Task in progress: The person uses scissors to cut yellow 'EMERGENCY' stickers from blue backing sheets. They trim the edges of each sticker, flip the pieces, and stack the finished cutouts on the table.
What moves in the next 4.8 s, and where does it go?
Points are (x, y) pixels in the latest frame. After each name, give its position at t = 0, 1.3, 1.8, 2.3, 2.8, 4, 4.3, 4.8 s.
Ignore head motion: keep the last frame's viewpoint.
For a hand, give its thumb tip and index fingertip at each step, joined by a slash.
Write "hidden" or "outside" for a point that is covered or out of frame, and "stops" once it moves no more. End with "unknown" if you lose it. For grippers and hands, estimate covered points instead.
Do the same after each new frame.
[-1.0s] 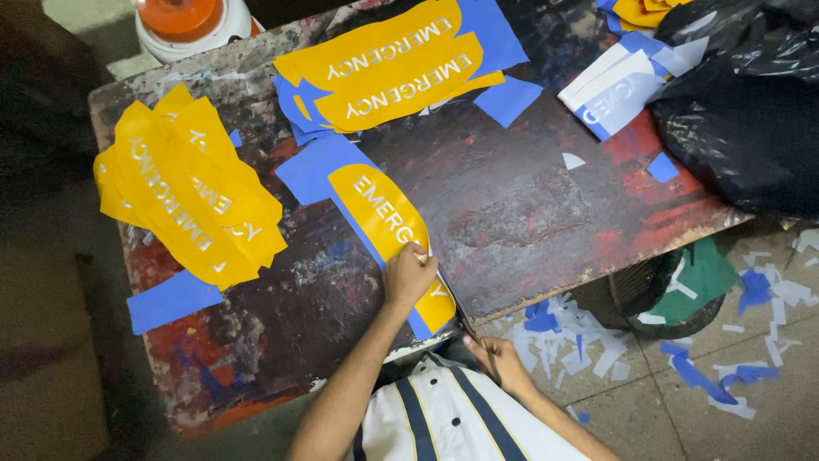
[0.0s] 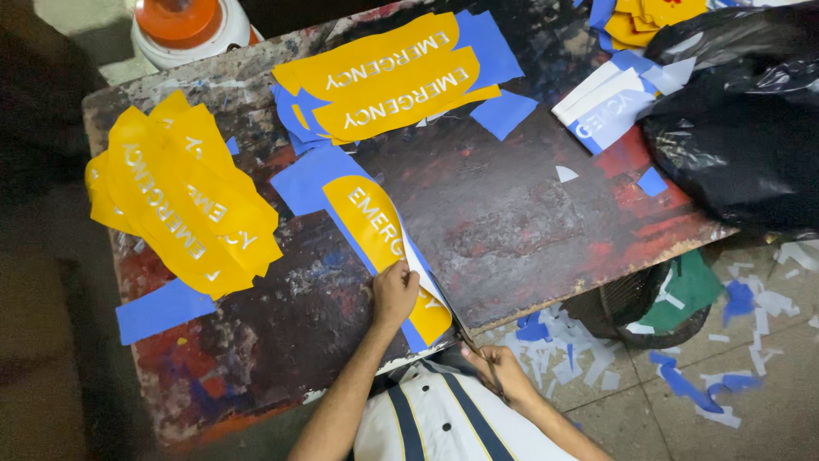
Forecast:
yellow EMERGENCY sticker on blue backing sheet: (381, 248) (382, 247) (380, 250) (392, 255) (398, 258) (408, 266) stops
metal scissors: (461, 330) (455, 323) (455, 320) (466, 331) (468, 336) (477, 349) (479, 348) (480, 357)
left hand: (414, 271)/(409, 274) (413, 272)/(407, 278) (413, 274)/(407, 278) (429, 289)/(423, 294) (422, 244)/(408, 241) (428, 264)/(425, 262) stops
right hand: (465, 351)/(481, 373) (452, 332)/(470, 352) (455, 326)/(467, 351) (468, 342)/(482, 364) (464, 341)/(480, 366) (475, 361)/(487, 384) (483, 361)/(491, 389) (481, 372)/(494, 395)

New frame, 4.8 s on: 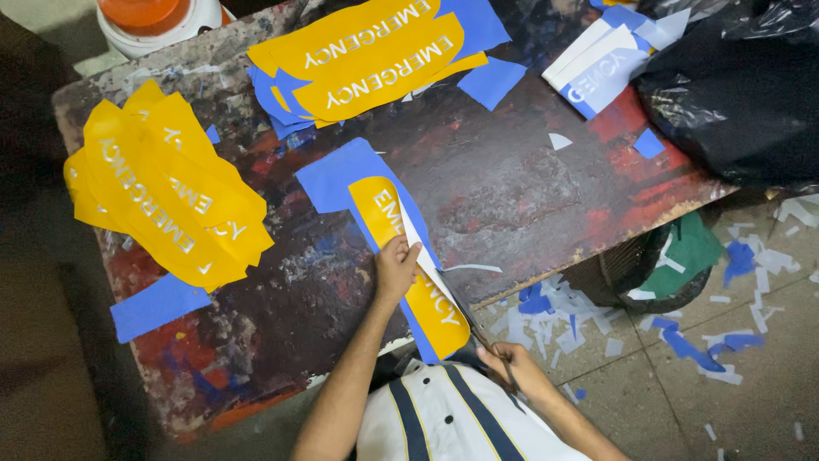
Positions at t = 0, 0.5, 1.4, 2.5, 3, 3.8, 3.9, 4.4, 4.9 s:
metal scissors: (479, 336) (468, 319) (467, 318) (458, 302) (454, 301) (447, 287) (446, 285) (434, 267) (434, 265)
right hand: (481, 350)/(495, 371) (467, 326)/(480, 349) (463, 328)/(480, 349) (453, 309)/(466, 332) (452, 311)/(466, 334) (441, 293)/(456, 315) (440, 293)/(457, 315) (431, 269)/(450, 292) (431, 271)/(449, 291)

